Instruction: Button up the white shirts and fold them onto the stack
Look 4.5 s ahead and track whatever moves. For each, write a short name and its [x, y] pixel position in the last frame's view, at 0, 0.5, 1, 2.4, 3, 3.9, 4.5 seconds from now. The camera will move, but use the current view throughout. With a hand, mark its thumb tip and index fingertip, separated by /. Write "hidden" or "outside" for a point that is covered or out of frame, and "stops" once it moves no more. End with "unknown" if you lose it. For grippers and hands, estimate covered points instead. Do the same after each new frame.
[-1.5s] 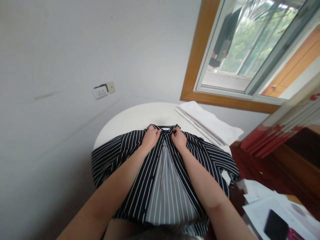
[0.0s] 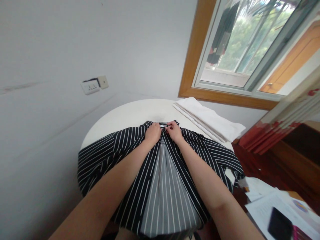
right hand: [166, 128]/[167, 125] [164, 127]/[162, 125] [165, 126]/[163, 124] [163, 127]/[162, 130] [165, 129]/[164, 131] [163, 130]/[164, 131] [166, 126]/[165, 125]

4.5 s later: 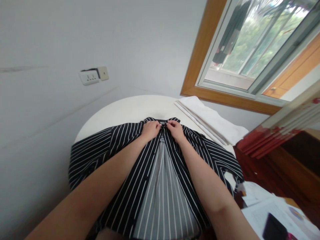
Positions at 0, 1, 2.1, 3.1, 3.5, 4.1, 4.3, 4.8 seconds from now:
right hand: [167, 124]/[165, 123] [163, 126]/[161, 126] [162, 128]/[161, 127] [162, 127]/[162, 127] [161, 127]/[161, 127] [162, 126]/[160, 124] [162, 126]/[160, 124] [164, 125]/[162, 124]

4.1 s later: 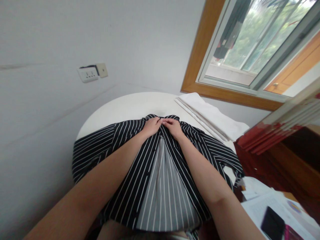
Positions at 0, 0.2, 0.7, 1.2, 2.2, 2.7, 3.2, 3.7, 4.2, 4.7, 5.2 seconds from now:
black shirt with white stripes: [162, 162] [161, 162] [161, 162] [162, 162] [160, 165] [160, 164] [159, 159] [160, 146] [160, 153] stops
left hand: [162, 120]/[160, 125] [161, 120]/[160, 123] [160, 119]/[161, 124] [161, 122]/[160, 124] [152, 120]/[151, 121] [152, 119]/[144, 125] [149, 110]/[146, 110] [152, 100]/[150, 99] [155, 106]/[156, 106] [159, 120]/[157, 119] [160, 121]/[157, 120]
right hand: [162, 122]/[161, 121] [162, 123]/[160, 121] [165, 122]/[163, 121] [165, 121]/[163, 122] [179, 123]/[180, 128] [176, 125]/[179, 122] [178, 114]/[179, 113] [176, 104]/[177, 104] [173, 107]/[171, 106] [164, 122]/[166, 121] [165, 122]/[166, 122]

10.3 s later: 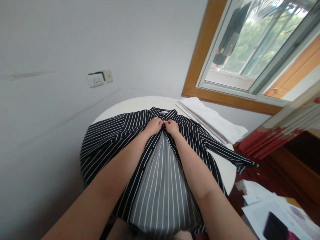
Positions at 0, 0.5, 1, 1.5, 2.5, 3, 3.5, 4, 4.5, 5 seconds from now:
left hand: [162, 122]/[161, 126] [162, 122]/[161, 125] [155, 130]/[154, 132] [161, 135]/[157, 133] [162, 129]/[160, 134] [162, 130]/[161, 136] stops
right hand: [164, 121]/[164, 126] [164, 121]/[165, 125] [168, 133]/[168, 133] [169, 135]/[167, 135] [168, 128]/[167, 131] [165, 131]/[164, 133] [164, 132]/[165, 135] [163, 135]/[164, 133] stops

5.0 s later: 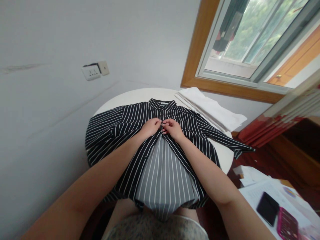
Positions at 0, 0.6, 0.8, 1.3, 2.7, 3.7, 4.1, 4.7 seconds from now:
left hand: [161, 121]/[160, 127] [162, 121]/[160, 127] [162, 121]/[161, 127] [162, 120]/[159, 127] [158, 142]/[154, 140] [159, 135]/[154, 133] [161, 121]/[157, 120] [157, 118]/[157, 121]
right hand: [160, 123]/[163, 123] [161, 120]/[164, 125] [161, 121]/[165, 127] [163, 120]/[165, 127] [167, 143]/[169, 139] [169, 134]/[169, 133] [166, 123]/[167, 123] [167, 117]/[167, 118]

